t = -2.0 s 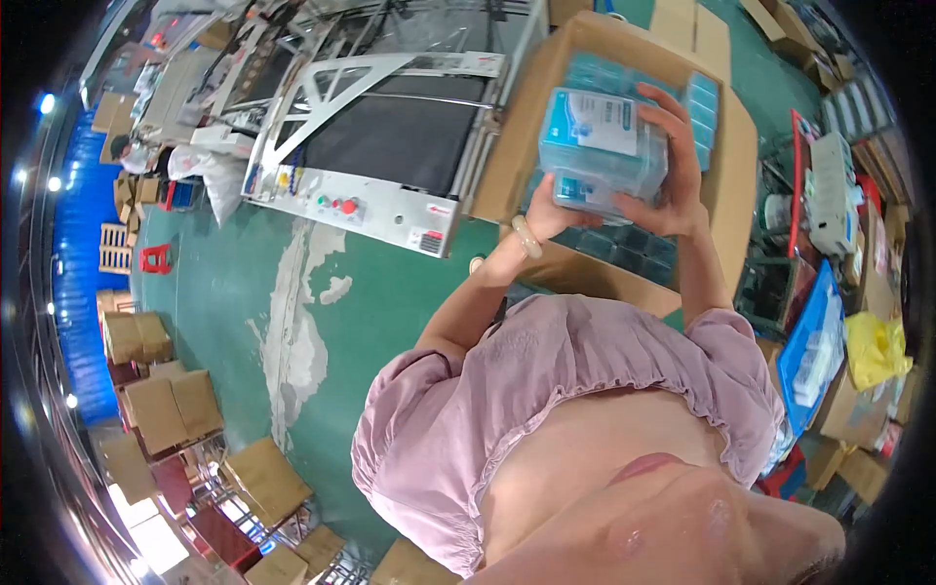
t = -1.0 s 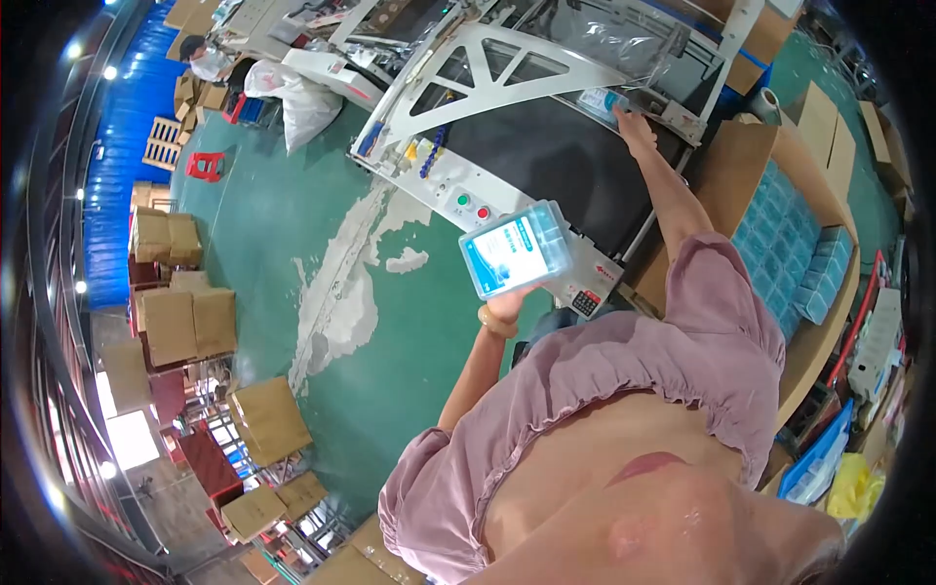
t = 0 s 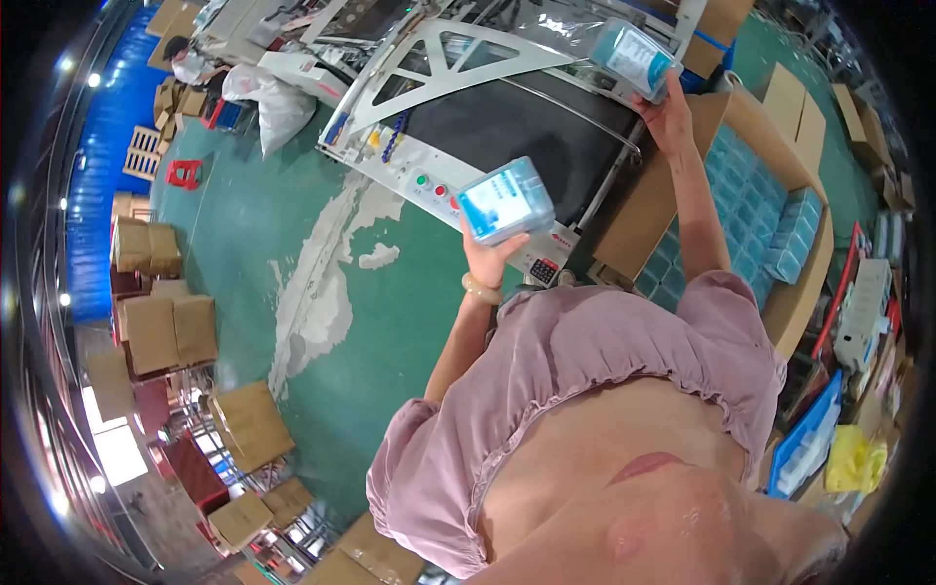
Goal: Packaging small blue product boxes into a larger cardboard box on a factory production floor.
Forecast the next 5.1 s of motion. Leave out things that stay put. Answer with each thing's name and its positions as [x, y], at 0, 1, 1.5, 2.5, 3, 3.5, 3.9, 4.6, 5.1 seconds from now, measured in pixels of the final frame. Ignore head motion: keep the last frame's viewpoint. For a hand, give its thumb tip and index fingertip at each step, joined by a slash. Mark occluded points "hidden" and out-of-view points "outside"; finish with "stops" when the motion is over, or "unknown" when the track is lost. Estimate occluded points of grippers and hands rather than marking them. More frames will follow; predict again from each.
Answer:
small blue plastic box: [633, 58] [576, 97] [576, 97] [576, 97] hidden hidden hidden hidden hidden
small blue plastic box: [505, 202] [485, 216] [530, 224] [632, 125] [636, 124] [578, 98] [578, 98] [578, 98] hidden
small blue plastic box: hidden hidden hidden [530, 231] [508, 239] [507, 229] [534, 221] [565, 200] [643, 124]
small blue plastic box: hidden hidden hidden hidden hidden [526, 267] [546, 279] [546, 266] [543, 261]
left hand: [531, 242]/[494, 206] [511, 253]/[470, 223] [545, 260]/[499, 218] [545, 261]/[502, 218] [520, 263]/[480, 231] [505, 244]/[494, 231] [506, 234]/[527, 236] [513, 236]/[529, 238] [519, 240]/[529, 234]
right hand: [670, 76]/[646, 66] [568, 162]/[562, 126] [563, 252]/[542, 204] [647, 132]/[656, 139] [644, 122]/[666, 142] [544, 237]/[525, 189] [556, 224]/[545, 197] [576, 204]/[583, 187] [650, 125]/[662, 137]

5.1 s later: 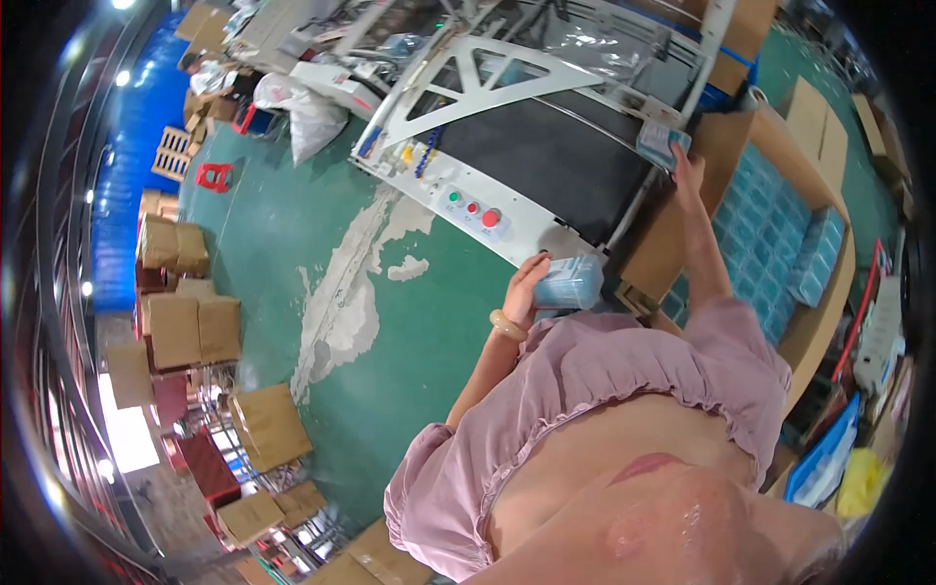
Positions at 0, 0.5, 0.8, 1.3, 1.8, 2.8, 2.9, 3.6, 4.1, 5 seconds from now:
small blue plastic box: [663, 143] [651, 139] [610, 122] [610, 122] [610, 122] hidden hidden hidden hidden hidden
small blue plastic box: [567, 282] [562, 284] [559, 279] [561, 258] [630, 186] [659, 147] [659, 147] [630, 140] [630, 140] hidden
small blue plastic box: hidden hidden hidden hidden hidden hidden hidden [827, 237] [833, 215] [645, 129]
left hand: [544, 262]/[553, 256] [537, 262]/[545, 257] [530, 260]/[544, 256] [515, 251]/[548, 252] [511, 272]/[519, 271] [557, 268]/[566, 268] [614, 269]/[619, 268] [778, 264]/[783, 287] [758, 283]/[755, 260] [541, 296]/[526, 265]
right hand: [669, 144]/[681, 155] [661, 141]/[673, 153] [601, 224]/[595, 206] [585, 275]/[572, 234] [637, 194]/[649, 175] [667, 149]/[669, 162] [667, 152]/[675, 159] [812, 207]/[830, 210] [823, 238]/[843, 213] [645, 121]/[662, 130]

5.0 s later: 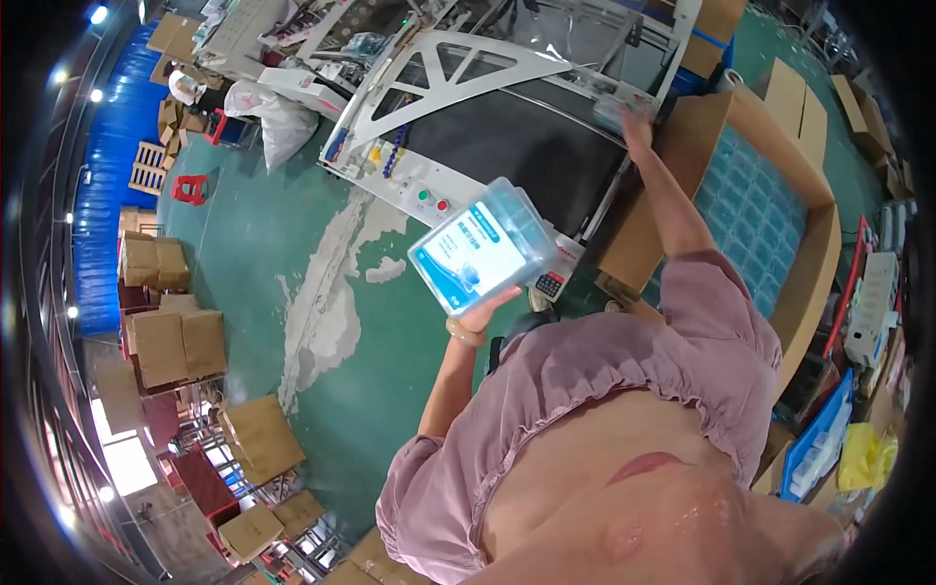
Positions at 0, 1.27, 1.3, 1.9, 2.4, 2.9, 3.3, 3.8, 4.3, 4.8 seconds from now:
small blue plastic box: [620, 113] [458, 64] [458, 64] hidden hidden hidden hidden hidden hidden hidden
small blue plastic box: [480, 249] [651, 73] [646, 79] [478, 75] [478, 75] [478, 75] [478, 75] hidden hidden hidden
small blue plastic box: hidden [511, 254] [507, 258] [508, 254] [565, 249] [655, 115] [658, 121] [639, 130] [611, 115] [564, 100]
small blue plastic box: hidden hidden hidden hidden [553, 276] [530, 272] [532, 266] [516, 273] [526, 266] [543, 264]
left hand: [517, 291]/[500, 260] [544, 298]/[517, 269] [541, 299]/[514, 271] [542, 301]/[503, 268] [566, 296]/[520, 249] [551, 306]/[504, 264] [554, 301]/[509, 260] [536, 307]/[496, 278] [543, 303]/[505, 269] [559, 297]/[521, 259]
right hand: [620, 104]/[637, 113] [659, 79]/[654, 86] [657, 84]/[654, 93] [575, 182]/[554, 136] [599, 258]/[576, 192] [672, 129]/[668, 127] [669, 127]/[671, 135] [642, 128]/[663, 144] [624, 136]/[633, 138] [576, 282]/[537, 232]

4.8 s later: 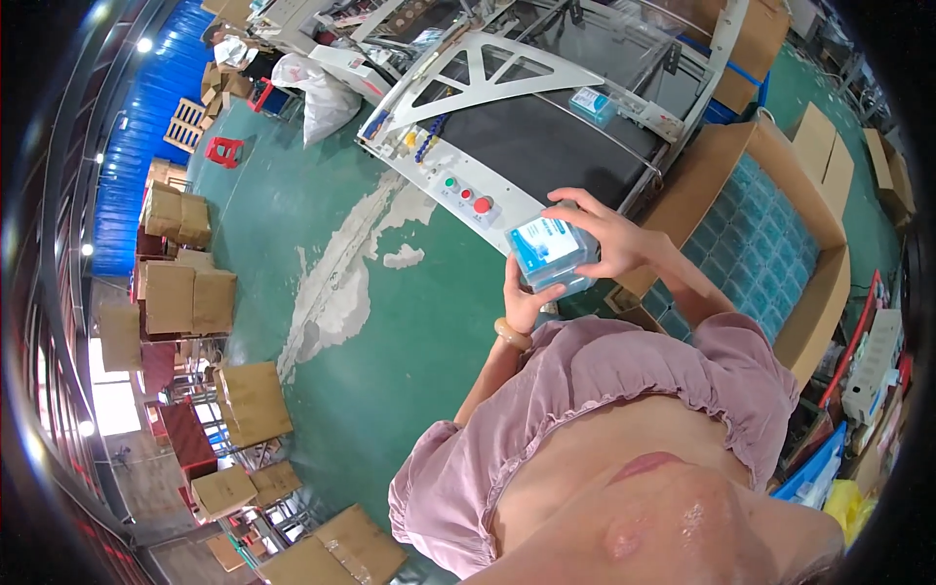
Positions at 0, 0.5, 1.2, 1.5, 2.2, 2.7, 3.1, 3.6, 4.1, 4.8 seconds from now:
small blue plastic box: [551, 246] [643, 123] [655, 149] [661, 147] [520, 69] [520, 69] [520, 69] [520, 69] hidden hidden
small blue plastic box: hidden [549, 262] [547, 260] [549, 259] [538, 259] [558, 236] [578, 205] [651, 149] [662, 151] [605, 118]
small blue plastic box: hidden hidden hidden hidden [556, 296] [562, 296] [562, 283] [553, 273] stops
left hand: [564, 289]/[534, 248] [557, 292]/[520, 248] [553, 291]/[516, 247] [556, 288]/[519, 245] [529, 274]/[526, 255] [522, 261]/[555, 259] [523, 260]/[552, 254] [517, 267]/[540, 256] [513, 271]/[535, 258] [512, 263]/[537, 257]
right hand: [581, 274]/[550, 219] [664, 121]/[659, 128] [661, 142]/[663, 168] [672, 144]/[675, 165] [573, 279]/[548, 233] [582, 258]/[558, 205] [593, 222]/[592, 180] [662, 153]/[673, 150] [666, 149]/[687, 167] [587, 275]/[567, 229]

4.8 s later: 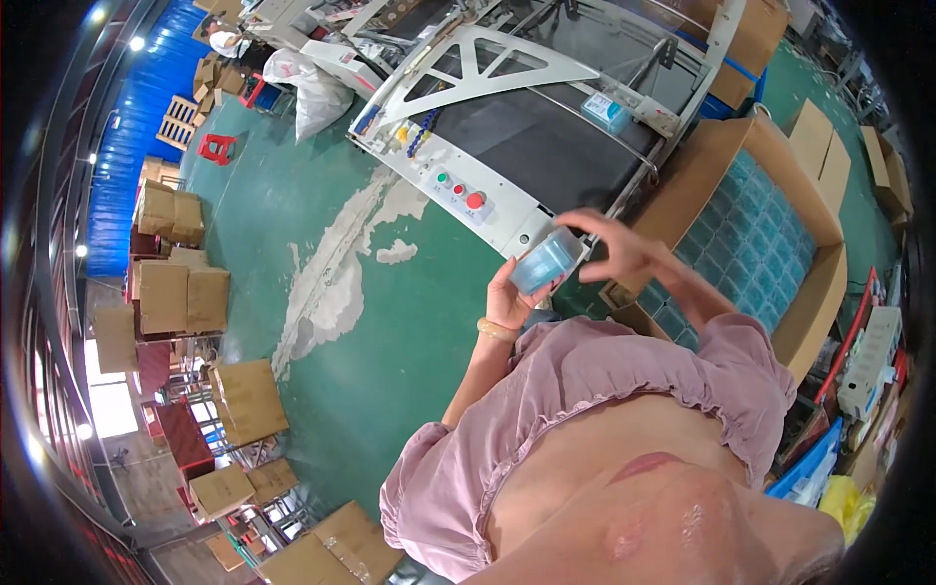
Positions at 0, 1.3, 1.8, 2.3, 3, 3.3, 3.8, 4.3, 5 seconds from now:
small blue plastic box: [546, 262] [668, 146] [665, 145] [633, 120] hidden hidden hidden hidden hidden
small blue plastic box: hidden hidden hidden hidden hidden hidden hidden [782, 255] [697, 112]
left hand: [508, 257]/[533, 252] [520, 266]/[535, 268] [588, 278]/[598, 280] [679, 303]/[667, 305] [635, 258]/[629, 265] [645, 262]/[635, 272] [652, 259]/[646, 271] [680, 272]/[680, 253] [587, 273]/[586, 242]
right hand: [584, 271]/[565, 224] [673, 141]/[692, 162] [670, 151]/[674, 164] [710, 254]/[715, 244] [674, 221]/[688, 217] [672, 224]/[689, 215] [667, 233]/[688, 222] [775, 310]/[810, 276] [735, 122]/[710, 104]

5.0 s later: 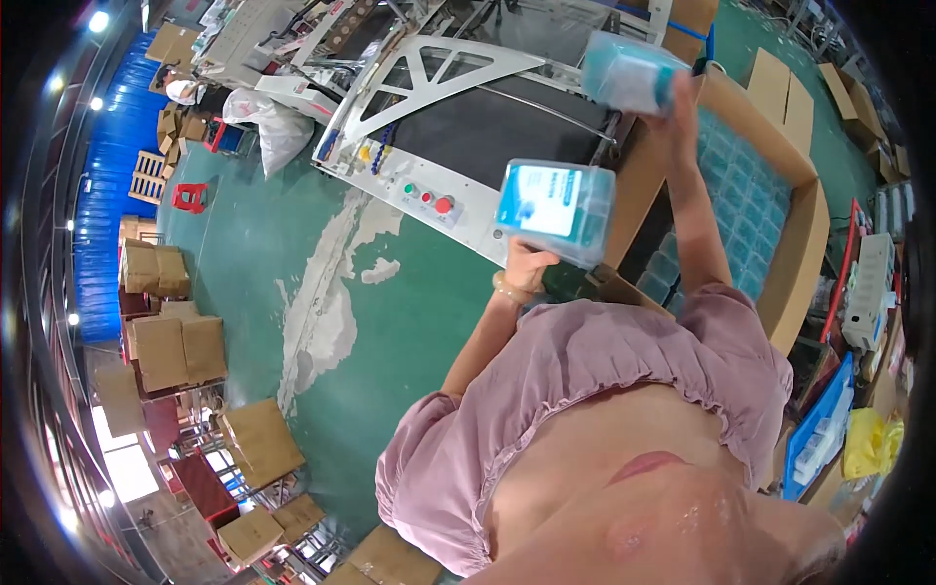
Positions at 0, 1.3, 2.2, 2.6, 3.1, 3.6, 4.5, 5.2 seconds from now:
small blue plastic box: [635, 76] [488, 90] [488, 90] hidden hidden hidden hidden hidden
small blue plastic box: [556, 208] [533, 212] [606, 111] [586, 108] [525, 88] [525, 88] hidden hidden
small blue plastic box: hidden hidden [468, 261] [476, 247] [523, 220] [582, 151] [618, 117] [595, 102]
stack of small blue plastic boxes: hidden hidden hidden hidden [534, 254] [529, 249] [499, 262] [513, 246]
left hand: [560, 257]/[554, 227] [547, 267]/[527, 210] [491, 301]/[467, 269] [500, 289]/[474, 255] [536, 269]/[504, 224] [538, 281]/[493, 230] [511, 291]/[467, 249] [524, 276]/[482, 234]
right hand: [677, 78]/[651, 67] [560, 261]/[561, 182] [608, 101]/[634, 122] [598, 107]/[614, 120] [552, 263]/[544, 194] [636, 168]/[608, 149] [621, 115]/[646, 134] [601, 122]/[611, 120]

